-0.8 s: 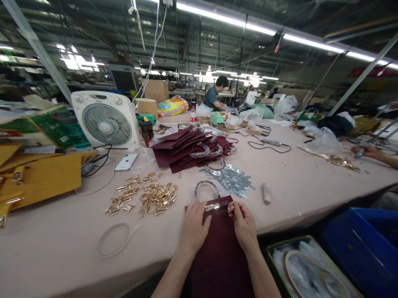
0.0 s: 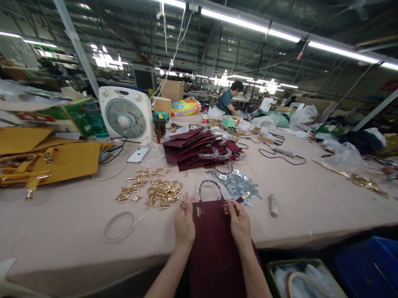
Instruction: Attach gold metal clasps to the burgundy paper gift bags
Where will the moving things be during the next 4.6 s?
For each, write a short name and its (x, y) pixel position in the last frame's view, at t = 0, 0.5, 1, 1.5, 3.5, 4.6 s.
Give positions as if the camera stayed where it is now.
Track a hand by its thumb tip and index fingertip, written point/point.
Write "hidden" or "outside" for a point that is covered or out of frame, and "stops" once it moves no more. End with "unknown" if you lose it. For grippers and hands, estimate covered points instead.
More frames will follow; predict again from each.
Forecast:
burgundy gift bag panel with handle: (216, 251) (219, 249) (219, 248) (219, 248) (223, 245) (223, 243)
left hand: (189, 201)/(194, 198) (205, 206)/(212, 207) (202, 208)/(210, 209) (203, 209)/(210, 209) unknown
right hand: (230, 204)/(226, 202) (224, 205)/(221, 204) (224, 205)/(221, 203) (223, 213)/(218, 203) (221, 211)/(213, 203) (223, 219)/(214, 206)

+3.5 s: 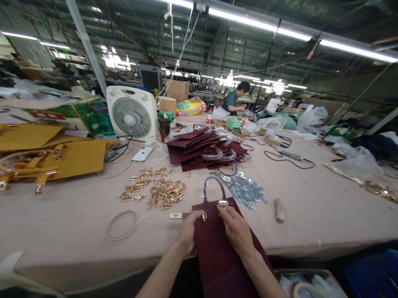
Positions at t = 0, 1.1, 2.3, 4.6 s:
burgundy gift bag panel with handle: (226, 250) (226, 248) (224, 245) (242, 266)
right hand: (224, 215)/(216, 206) (227, 222)/(217, 209) (236, 217)/(241, 201) unknown

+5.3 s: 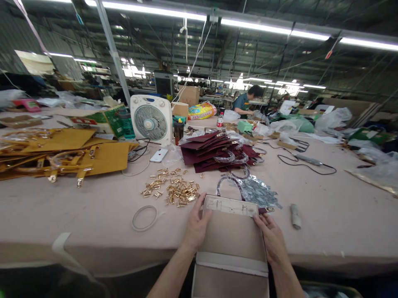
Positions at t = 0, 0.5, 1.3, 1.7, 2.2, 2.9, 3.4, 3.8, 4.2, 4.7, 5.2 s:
burgundy gift bag panel with handle: (231, 250) (232, 248) (228, 244) (228, 245) (229, 244) (245, 234) (238, 231) (238, 236) (236, 241) (235, 239) (233, 242)
small silver backing washer: hidden hidden hidden hidden hidden hidden hidden hidden hidden (265, 195) (232, 206)
left hand: (213, 211)/(206, 194) (209, 203)/(207, 200) (209, 204)/(215, 202) (228, 216)/(228, 208) (232, 216)/(230, 208) (233, 213)/(230, 206) stops
right hand: (255, 216)/(255, 212) (253, 217)/(258, 212) (252, 216)/(253, 207) (252, 218)/(248, 211) (238, 216)/(232, 209) (262, 210)/(258, 203) (264, 193)/(262, 190) (260, 193)/(258, 193) (260, 194)/(258, 192) (264, 191)/(264, 192) (238, 207)/(236, 208)

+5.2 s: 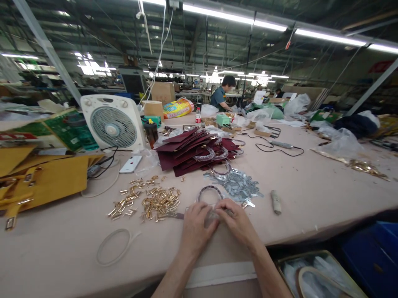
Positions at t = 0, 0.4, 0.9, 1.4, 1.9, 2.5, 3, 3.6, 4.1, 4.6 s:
small silver backing plate: hidden hidden hidden hidden hidden hidden (256, 190) (248, 202) (245, 202) (244, 203)
left hand: (215, 220)/(213, 209) (215, 219)/(213, 208) (215, 220)/(213, 208) (214, 220)/(213, 207) (214, 220)/(213, 207) (215, 219)/(212, 206) (214, 220)/(212, 206) (239, 222)/(236, 213) (233, 218)/(232, 214) (233, 217)/(231, 218)
right hand: (219, 211)/(218, 213) (216, 211)/(215, 215) (219, 215)/(214, 217) (220, 216)/(212, 215) (234, 209)/(232, 202) (248, 192)/(247, 191) (256, 191)/(253, 190) (250, 205)/(247, 202) (248, 206)/(245, 204) (246, 207)/(244, 205)

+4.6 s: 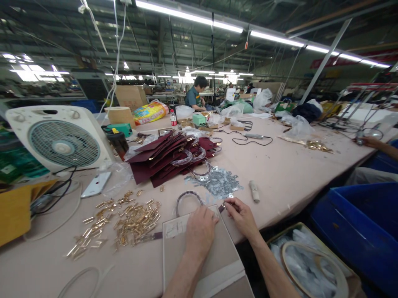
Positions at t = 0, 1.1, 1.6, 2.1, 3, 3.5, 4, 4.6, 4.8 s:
burgundy gift bag panel with handle: (201, 257) (203, 261) (203, 259) (203, 258) (202, 256) (201, 259) (203, 268) (202, 271) (200, 272)
small silver backing plate: (224, 201) (213, 216) (212, 215) (213, 216) stops
small silver backing plate: hidden hidden hidden hidden hidden hidden (220, 207) (226, 202) (211, 200)
left hand: (215, 218)/(214, 220) (219, 221)/(213, 216) (217, 222)/(213, 214) (218, 222)/(214, 215) (217, 227)/(213, 215) (216, 229)/(212, 217) (216, 233)/(214, 220) (173, 248)/(172, 233) (172, 246)/(170, 231)
right hand: (226, 205)/(225, 203) (215, 216)/(213, 215) (214, 214)/(212, 213) (214, 216)/(212, 214) (215, 203)/(210, 201) (215, 203)/(216, 204) (221, 209)/(221, 205) (225, 201)/(227, 200) (212, 202)/(213, 198)

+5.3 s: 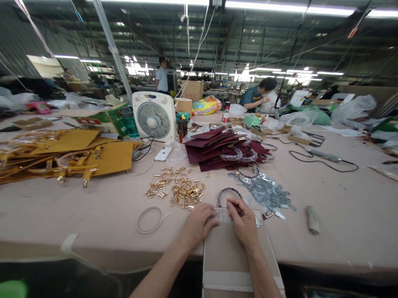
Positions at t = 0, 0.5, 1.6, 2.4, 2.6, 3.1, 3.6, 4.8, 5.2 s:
burgundy gift bag panel with handle: (238, 255) (236, 254) (238, 256) (246, 255) (246, 253) (243, 253) (240, 250) (240, 247) (243, 248)
gray wrapped cylindrical tool: (312, 220) (312, 220) (312, 220) (308, 214) (313, 213) (298, 219) (272, 220) (281, 224) (273, 222)
small silver backing plate: (228, 203) (223, 207) (213, 219) (217, 215) stops
left hand: (219, 222)/(219, 217) (220, 225)/(218, 212) (220, 225)/(220, 210) (222, 226)/(228, 215) (246, 237)/(256, 222) (262, 240)/(265, 223) (263, 235)/(260, 225) (259, 231)/(258, 218) (261, 229)/(261, 215)
right hand: (229, 205)/(227, 202) (226, 207)/(224, 205) (218, 214)/(214, 209) (307, 213)/(315, 206) (314, 213)/(322, 206) (313, 206)/(299, 206) (291, 210)/(282, 221) (300, 212)/(289, 221) (290, 211)/(281, 223)

